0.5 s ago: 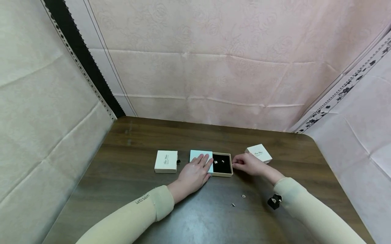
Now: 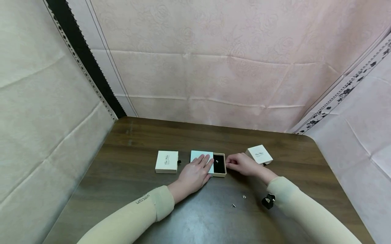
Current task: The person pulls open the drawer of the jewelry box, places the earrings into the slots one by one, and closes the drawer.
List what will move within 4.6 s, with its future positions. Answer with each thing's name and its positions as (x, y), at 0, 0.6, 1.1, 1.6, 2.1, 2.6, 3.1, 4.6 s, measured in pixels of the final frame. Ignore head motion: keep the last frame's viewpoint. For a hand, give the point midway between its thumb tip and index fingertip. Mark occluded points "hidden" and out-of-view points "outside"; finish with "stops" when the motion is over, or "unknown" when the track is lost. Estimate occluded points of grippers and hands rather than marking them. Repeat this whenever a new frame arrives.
white jewelry box with drawer: (259, 155) (259, 155) (259, 155) (259, 155) (259, 155) (258, 157) (258, 157) (235, 167)
left hand: (211, 168) (211, 167) (211, 168) (211, 168) (211, 168) (214, 167) (214, 171) (215, 175)
right hand: (225, 166) (216, 165) (213, 166) (218, 166) (236, 162) (253, 153) (255, 155) (233, 170)

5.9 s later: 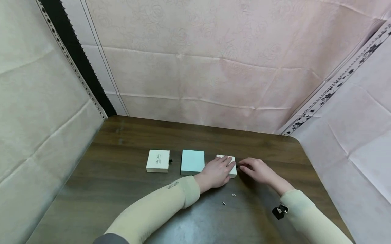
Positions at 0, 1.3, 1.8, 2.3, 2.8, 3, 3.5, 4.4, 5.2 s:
right hand: (238, 166) (238, 167) (243, 168) (250, 169) (250, 169) (250, 169) (250, 166) (232, 195) (233, 195)

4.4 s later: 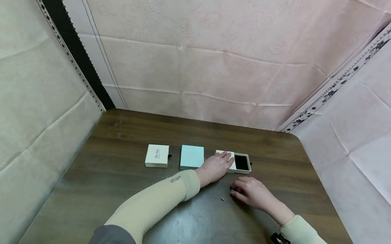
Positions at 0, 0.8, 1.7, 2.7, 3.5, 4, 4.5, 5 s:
small stud earring: (232, 190) (232, 189) (242, 162) (236, 159) stops
right hand: (231, 191) (232, 191) (241, 164) (235, 160) (237, 158) (237, 159) (234, 170) (226, 190)

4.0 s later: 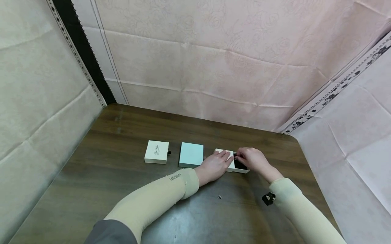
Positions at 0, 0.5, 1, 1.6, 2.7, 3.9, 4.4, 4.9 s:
small stud earring: (220, 197) (220, 197) (220, 197) (220, 197) (220, 196) (218, 196) (219, 192) (229, 179)
right hand: (236, 158) (233, 169) (224, 189) (222, 196) (221, 194) (218, 198) (219, 195) (228, 178)

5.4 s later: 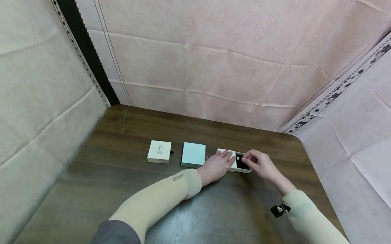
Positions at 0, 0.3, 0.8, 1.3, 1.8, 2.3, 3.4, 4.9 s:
right hand: (241, 160) (242, 157) (241, 156) (240, 157) (240, 157) (242, 159) (244, 159) (249, 156)

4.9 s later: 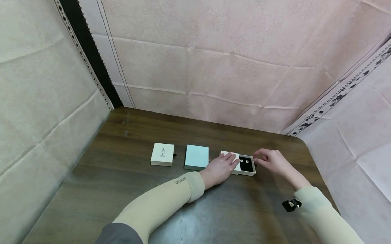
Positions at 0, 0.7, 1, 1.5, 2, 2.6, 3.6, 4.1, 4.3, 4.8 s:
right hand: (252, 158) (256, 161) (255, 164) (254, 166) (253, 166) (253, 165) stops

